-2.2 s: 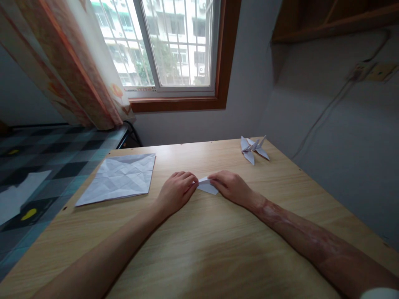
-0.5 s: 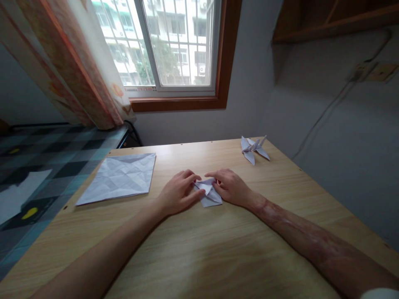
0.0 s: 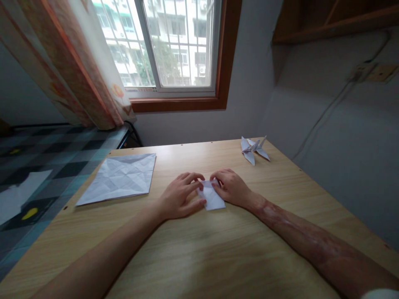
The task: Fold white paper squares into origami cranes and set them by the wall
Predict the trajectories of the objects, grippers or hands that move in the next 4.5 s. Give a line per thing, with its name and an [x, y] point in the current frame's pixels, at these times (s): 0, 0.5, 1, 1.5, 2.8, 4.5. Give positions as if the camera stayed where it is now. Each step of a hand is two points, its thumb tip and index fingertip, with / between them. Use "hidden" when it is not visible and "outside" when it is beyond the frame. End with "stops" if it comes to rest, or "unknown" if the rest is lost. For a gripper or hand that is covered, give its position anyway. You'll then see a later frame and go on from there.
partly folded white paper: [211, 194] [208, 190] [210, 187] [209, 188] [205, 183] [204, 180]
left hand: [205, 202]/[204, 193] [196, 187]/[202, 188] [203, 192]/[205, 193] [204, 199]/[208, 194] [204, 195]/[203, 189] [203, 188]/[205, 191]
right hand: [215, 184]/[211, 183] [216, 181]/[218, 183] [213, 184]/[210, 171] [215, 182]/[212, 170] [208, 201]/[203, 189] [211, 190]/[205, 180]

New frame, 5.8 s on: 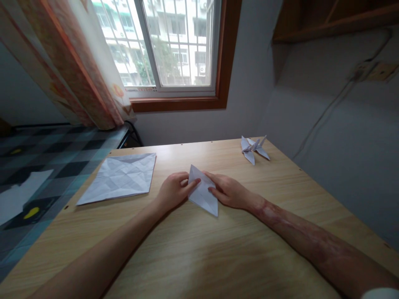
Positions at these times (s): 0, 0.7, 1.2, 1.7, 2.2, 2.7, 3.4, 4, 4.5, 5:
partly folded white paper: [203, 191] [197, 195] [196, 194] [201, 189] [205, 186] [209, 178] [205, 187] [204, 189] [203, 182] [203, 182]
left hand: [199, 180]/[194, 188] [192, 171]/[189, 186] [192, 177]/[186, 172] [196, 189]/[202, 187] [205, 205]/[206, 190] [198, 183]/[199, 184] [198, 184]/[200, 186] [202, 188]/[194, 197] [200, 184]/[193, 179] [194, 180]/[191, 182]
right hand: [210, 190]/[200, 172] [207, 200]/[196, 185] [208, 203]/[199, 194] [210, 196]/[208, 190] [212, 184]/[210, 186] [213, 183]/[213, 173] [215, 183]/[209, 184] [209, 187]/[210, 184] [212, 183]/[212, 182] [212, 183]/[212, 182]

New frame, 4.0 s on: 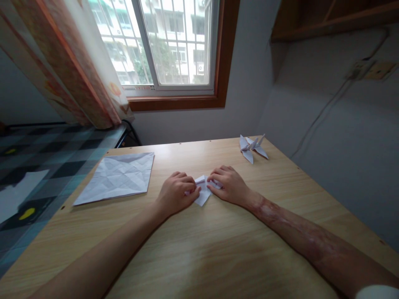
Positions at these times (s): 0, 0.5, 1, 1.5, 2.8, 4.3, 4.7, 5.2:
partly folded white paper: [203, 189] [202, 182] [201, 182] [199, 184] [206, 176] [208, 174] [208, 174] [208, 178]
left hand: [200, 188]/[193, 197] [198, 183]/[192, 178] [193, 180]/[190, 181] [193, 173]/[189, 182] [202, 190]/[209, 180] [210, 197]/[213, 183] [206, 190]/[209, 194] [202, 192]/[203, 193]
right hand: [208, 186]/[209, 184] [211, 182]/[211, 181] [211, 182]/[211, 181] [211, 182]/[209, 184] [218, 181]/[213, 173] [217, 178]/[212, 173] [216, 175]/[209, 162] [218, 183]/[214, 181]

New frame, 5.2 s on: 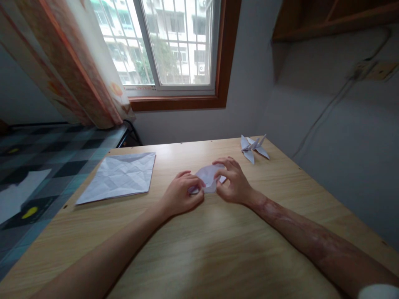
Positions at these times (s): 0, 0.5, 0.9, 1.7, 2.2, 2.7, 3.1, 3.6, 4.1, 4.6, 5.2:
partly folded white paper: [209, 178] [208, 176] [209, 177] [209, 182] [209, 184] [208, 182] [210, 184] [209, 185] [207, 185] stops
left hand: [203, 192]/[204, 193] [200, 185]/[199, 185] [204, 190]/[206, 190] [194, 182]/[195, 183] [198, 183]/[195, 187] [194, 181]/[196, 184] [202, 188]/[205, 189] [204, 193]/[204, 192] [200, 186]/[202, 189] [199, 184]/[204, 183] [197, 190]/[205, 188]
right hand: [219, 183]/[215, 181] [218, 176]/[216, 168] [219, 178]/[217, 176] [217, 177]/[213, 175] [217, 176]/[217, 177] [220, 173]/[215, 174] [215, 178]/[210, 179] [215, 183]/[211, 185] [211, 187]/[212, 186] [210, 187]/[206, 177] [210, 189]/[207, 189]

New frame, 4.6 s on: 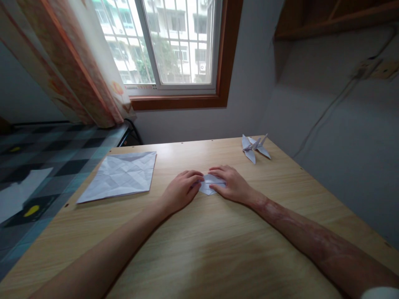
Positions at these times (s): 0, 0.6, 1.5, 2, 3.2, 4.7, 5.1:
left hand: [200, 184]/[205, 183] [198, 190]/[206, 187] [197, 186]/[202, 182] [192, 180]/[197, 178] [202, 192]/[208, 191] stops
right hand: [211, 186]/[207, 176] [211, 188]/[208, 189] [216, 194]/[207, 190] [213, 184]/[207, 183] [214, 181]/[213, 183] [211, 187]/[205, 179] [209, 192]/[206, 188]

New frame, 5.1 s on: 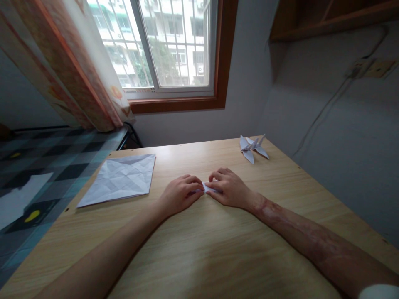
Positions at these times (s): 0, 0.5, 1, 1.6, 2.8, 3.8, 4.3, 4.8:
partly folded white paper: [206, 189] [206, 186] [207, 187] [207, 187] [201, 177] [206, 183] stops
left hand: [203, 192]/[206, 193] [203, 191]/[205, 192] [202, 187]/[203, 189] [202, 187]/[204, 188] [192, 175]/[195, 166] [205, 182]/[201, 180] [207, 183]/[200, 184] [208, 184]/[202, 184]
right hand: [208, 193]/[205, 189] [208, 191]/[209, 191] [209, 184]/[209, 185] [209, 185]/[207, 184] [212, 178]/[209, 177] [207, 182]/[208, 179] [206, 184]/[206, 180] [205, 185]/[210, 182]

